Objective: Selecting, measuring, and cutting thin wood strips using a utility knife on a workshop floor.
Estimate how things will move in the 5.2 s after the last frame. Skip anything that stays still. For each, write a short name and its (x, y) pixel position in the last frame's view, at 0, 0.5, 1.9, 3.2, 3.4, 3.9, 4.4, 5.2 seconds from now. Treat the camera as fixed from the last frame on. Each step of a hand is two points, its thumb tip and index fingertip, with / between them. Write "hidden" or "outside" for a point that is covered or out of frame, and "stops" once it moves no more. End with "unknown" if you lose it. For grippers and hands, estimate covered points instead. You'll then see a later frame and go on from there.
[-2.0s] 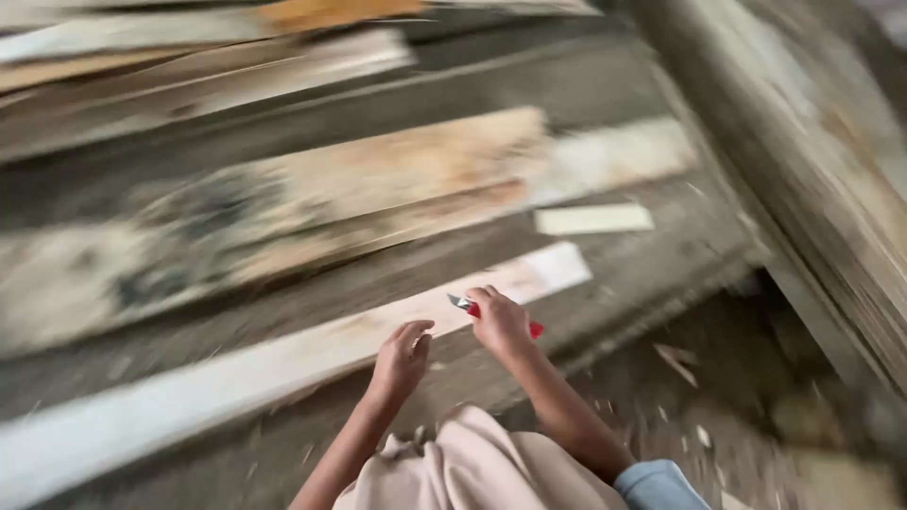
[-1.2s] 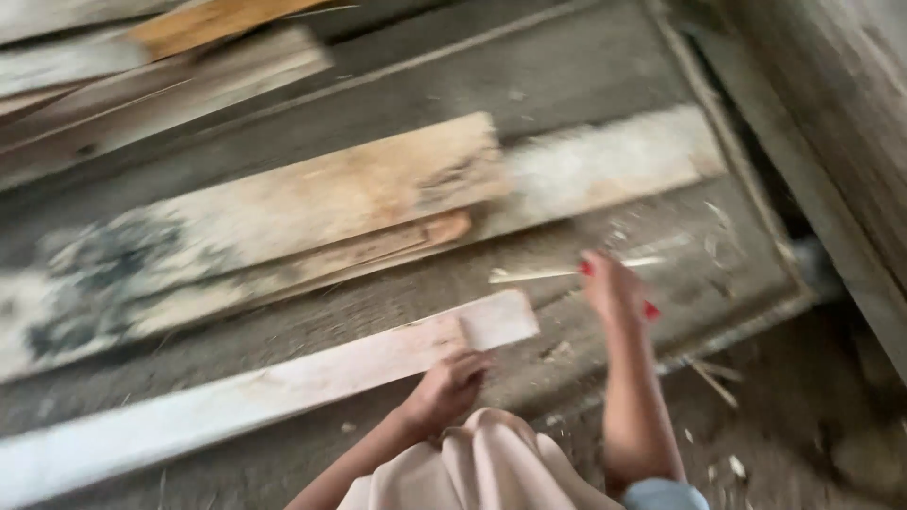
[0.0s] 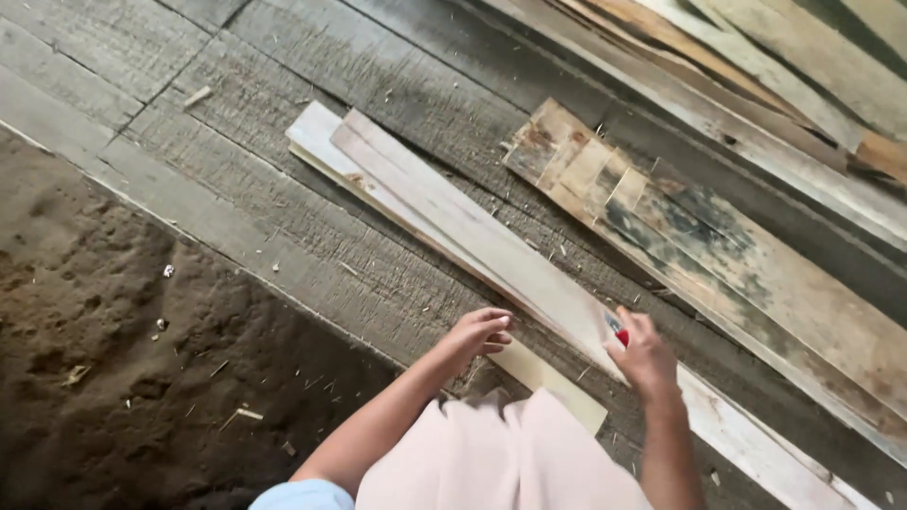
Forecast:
red utility knife: (625, 337) (611, 336) (606, 314) (623, 380) (610, 354) (407, 272) (516, 324) (519, 321)
short yellowish wood strip: (546, 382) (546, 382) (546, 382) (546, 382) (546, 382) (546, 382) (546, 382) (543, 350)
long pale wood strip with a pink end: (546, 290) (554, 300) (534, 302) (526, 312) (525, 306) (335, 252) (278, 209) (253, 220)
long white wood strip with edge knots: (503, 295) (523, 308) (594, 238) stops
left hand: (508, 319)/(510, 314) (515, 299)/(510, 298) (508, 292)/(508, 295) (527, 352)/(532, 342) (524, 353)/(529, 347) (371, 304)/(376, 283) (373, 298)/(390, 259) (360, 292)/(369, 266)
right hand: (606, 350)/(621, 311) (581, 346)/(602, 303) (588, 329)/(598, 325) (589, 380)/(608, 343) (600, 365)/(610, 352) (398, 278)/(397, 252) (510, 332)/(519, 312) (519, 337)/(521, 323)

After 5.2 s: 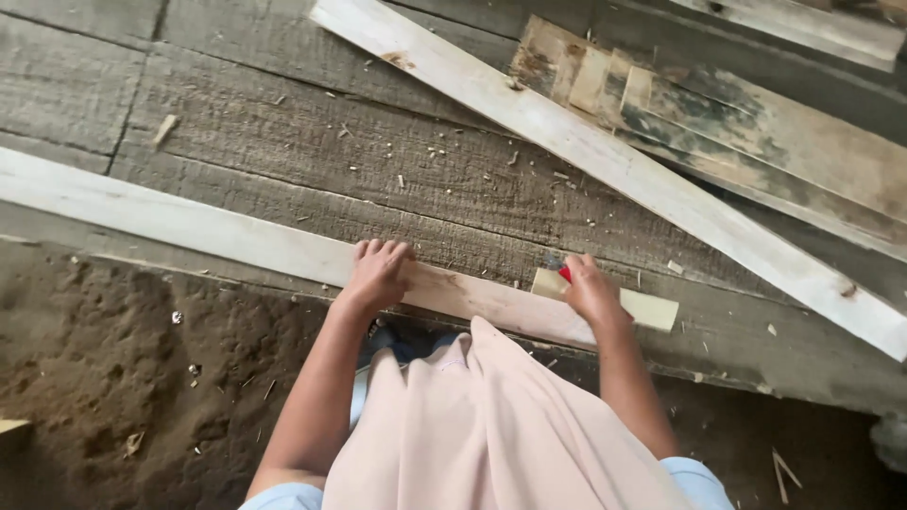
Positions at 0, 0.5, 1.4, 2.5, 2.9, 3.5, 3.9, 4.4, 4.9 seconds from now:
red utility knife: (567, 273) (549, 282) (607, 294) (536, 310) (497, 302) (528, 314) (549, 304) (513, 309) (494, 317)
short yellowish wood strip: (607, 299) (610, 319) (628, 335) (658, 286) stops
long pale wood strip with a pink end: (262, 244) (249, 241) (296, 268) (285, 257) (271, 258) (224, 248) (207, 243) (185, 244) (170, 239)
left hand: (406, 289)/(408, 261) (409, 287)/(412, 264) (409, 291)/(412, 268) (413, 295)/(415, 275) (387, 286)/(373, 271) (369, 274)/(346, 263) (373, 276)/(344, 263) (355, 275)/(315, 254) (351, 274)/(297, 254)
right hand: (571, 288)/(569, 275) (546, 296)/(551, 287) (598, 311)/(595, 302) (530, 322)/(532, 308) (493, 315)/(493, 303) (515, 321)/(541, 301) (539, 314)/(557, 308) (503, 322)/(516, 308) (486, 323)/(500, 310)

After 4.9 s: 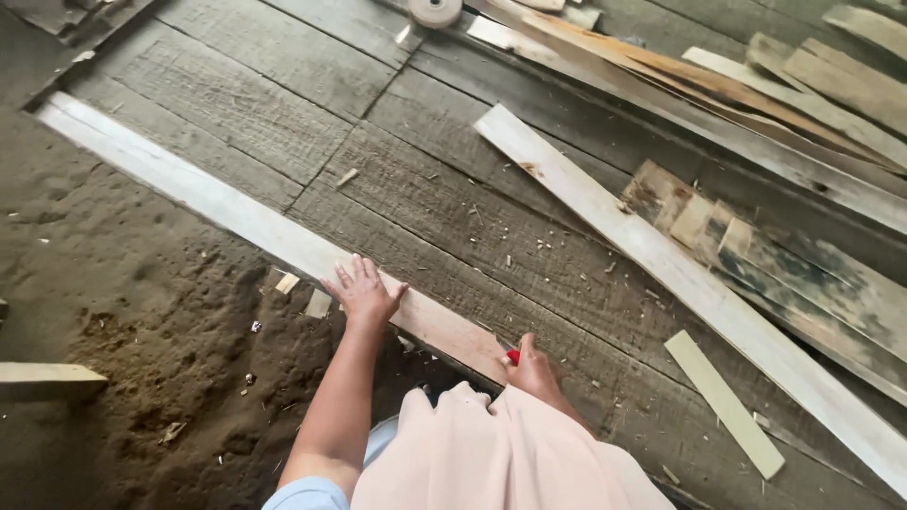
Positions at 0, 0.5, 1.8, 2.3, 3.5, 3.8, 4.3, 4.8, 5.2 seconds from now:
red utility knife: (514, 357) (509, 347) (505, 338) (667, 367) (732, 353) (743, 351) (740, 364) (828, 311) (815, 286)
short yellowish wood strip: (724, 404) (724, 404) (724, 404) (698, 347) (685, 310) stops
long pale wood strip with a pink end: (269, 231) (247, 212) (298, 215) (453, 283) stops
long white wood strip with edge knots: (694, 283) (694, 283) (694, 283) (694, 283) (698, 313) (697, 317) (693, 353) (787, 297) (768, 241)
left hand: (403, 287)/(365, 261) (400, 292)/(373, 258) (408, 295)/(386, 246) (508, 320)/(519, 296) (664, 328)/(644, 318) (653, 323)/(641, 316) (623, 310)/(616, 312) (704, 356)/(699, 336) (767, 370)/(759, 370)
right hand: (506, 361)/(521, 353) (493, 363)/(509, 345) (496, 353)/(506, 336) (647, 353)/(673, 331) (707, 354)/(727, 314) (731, 346)/(717, 335) (724, 382)/(741, 382) (790, 312)/(810, 321) (785, 289)/(795, 267)

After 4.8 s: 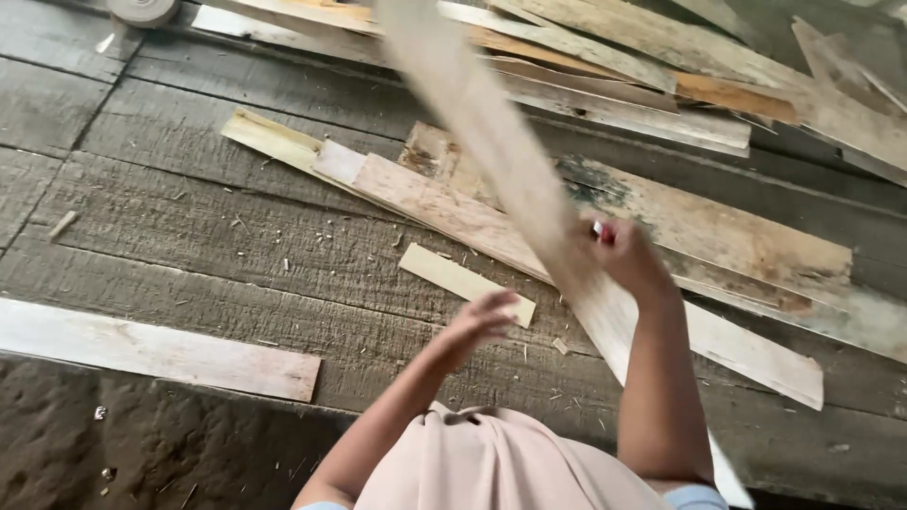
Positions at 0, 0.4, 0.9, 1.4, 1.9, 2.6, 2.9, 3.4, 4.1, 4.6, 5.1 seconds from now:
red utility knife: (605, 234) (569, 217) (585, 273) (574, 231) (498, 331) (532, 374) (563, 319) (559, 347) (594, 337) (607, 355) (606, 360)
long white wood strip with edge knots: (560, 234) (508, 185) (521, 151) (595, 132) (639, 288) (633, 349) (649, 369) (659, 377) (669, 356) (691, 385) (689, 390)
left hand: (515, 314)/(517, 290) (563, 314)/(560, 314) (531, 249)/(511, 201) (472, 305)/(452, 268) (422, 312)/(443, 261) (419, 350)/(436, 300) (439, 371)/(454, 321) (481, 395)/(485, 332) (430, 353)/(410, 327) (426, 346)/(397, 331) (415, 352)/(384, 332)
right hand: (574, 245)/(594, 249) (543, 231)/(550, 202) (559, 282)/(576, 284) (548, 207)/(561, 215) (489, 298)/(496, 314) (509, 353)/(511, 359) (547, 326)/(550, 318) (550, 352)/(554, 341) (585, 343)/(592, 331) (601, 370)/(606, 349) (602, 375)/(603, 359)

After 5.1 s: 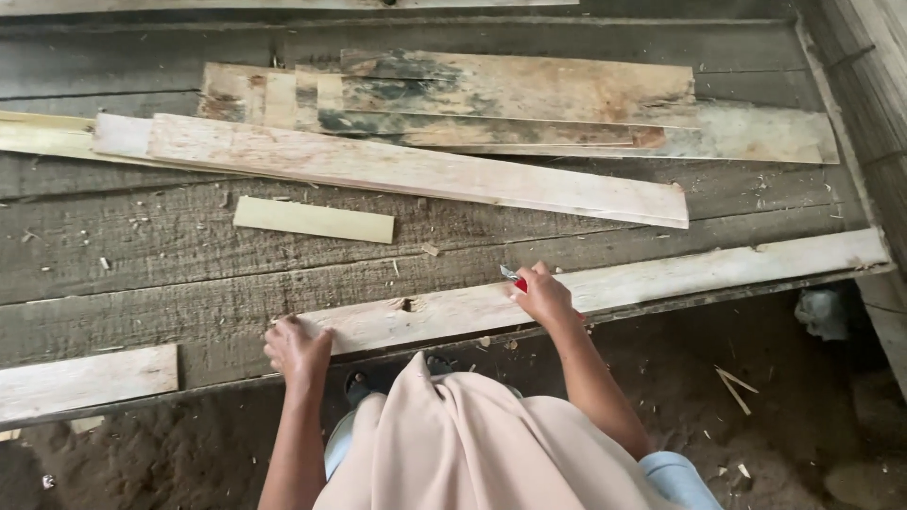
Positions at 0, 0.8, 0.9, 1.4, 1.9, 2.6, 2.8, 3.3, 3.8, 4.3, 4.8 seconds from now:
red utility knife: (520, 283) (610, 294) (613, 296) (616, 295) (616, 292) (579, 280) (547, 291) (544, 286) (543, 278) (507, 250) (503, 203)
long white wood strip with edge knots: (595, 289) (617, 269) (617, 273) (629, 266) (624, 266) (634, 271) (626, 271) (596, 265) (597, 283) (526, 202) (526, 202)
long pinkish wood strip: (422, 171) (422, 171) (422, 171) (422, 171) (422, 171) (422, 171) (422, 171) (422, 171) (422, 171) (422, 171) (464, 189)
left hand: (330, 331)/(291, 321) (493, 327)/(486, 292) (488, 331)/(479, 296) (481, 332)/(477, 291) (474, 331)/(475, 295) (471, 328)/(479, 293) (466, 325)/(476, 293) (448, 321)/(447, 290) (453, 327)/(449, 293) (467, 329)/(461, 309) (420, 302)/(428, 286)
right hand: (519, 298)/(517, 283) (595, 287)/(586, 268) (599, 288)/(591, 278) (602, 287)/(594, 275) (599, 282)/(590, 276) (562, 277)/(555, 272) (520, 304)/(515, 285) (522, 295)/(517, 278) (524, 287)/(516, 273) (485, 252)/(478, 235) (482, 226)/(488, 186)

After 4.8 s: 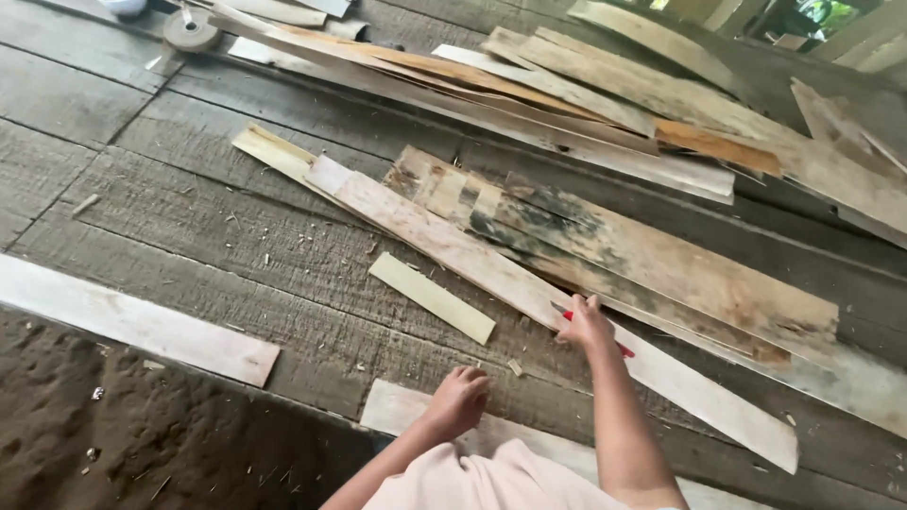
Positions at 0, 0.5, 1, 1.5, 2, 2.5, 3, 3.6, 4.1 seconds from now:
red utility knife: (588, 327) (555, 335) (576, 309) (561, 309) (565, 306) (567, 304) (537, 323) (527, 312) (537, 327)
long pinkish wood strip: (556, 307) (461, 268) (481, 305) (492, 286) (492, 286) (492, 286) (492, 286) (507, 310) (536, 307)
long pale wood strip with a dark center knot: (327, 176) (327, 176) (513, 245) (476, 220) (462, 240) (436, 227) (427, 215) (463, 223) (463, 223)
left hand: (481, 397)/(494, 384) (460, 308)/(461, 312) (452, 324)/(458, 334) (467, 299)/(466, 291) (456, 291)/(468, 296) (448, 276)/(461, 283) (470, 263)/(489, 270) (456, 337)/(455, 334) (444, 333)/(451, 311)
right hand: (561, 342)/(578, 306) (520, 348)/(531, 303) (543, 303)/(560, 280) (521, 316)/(531, 279) (552, 316)/(555, 303) (553, 307)/(554, 304) (525, 334)/(532, 326) (521, 321)/(522, 315) (514, 314)/(515, 305)

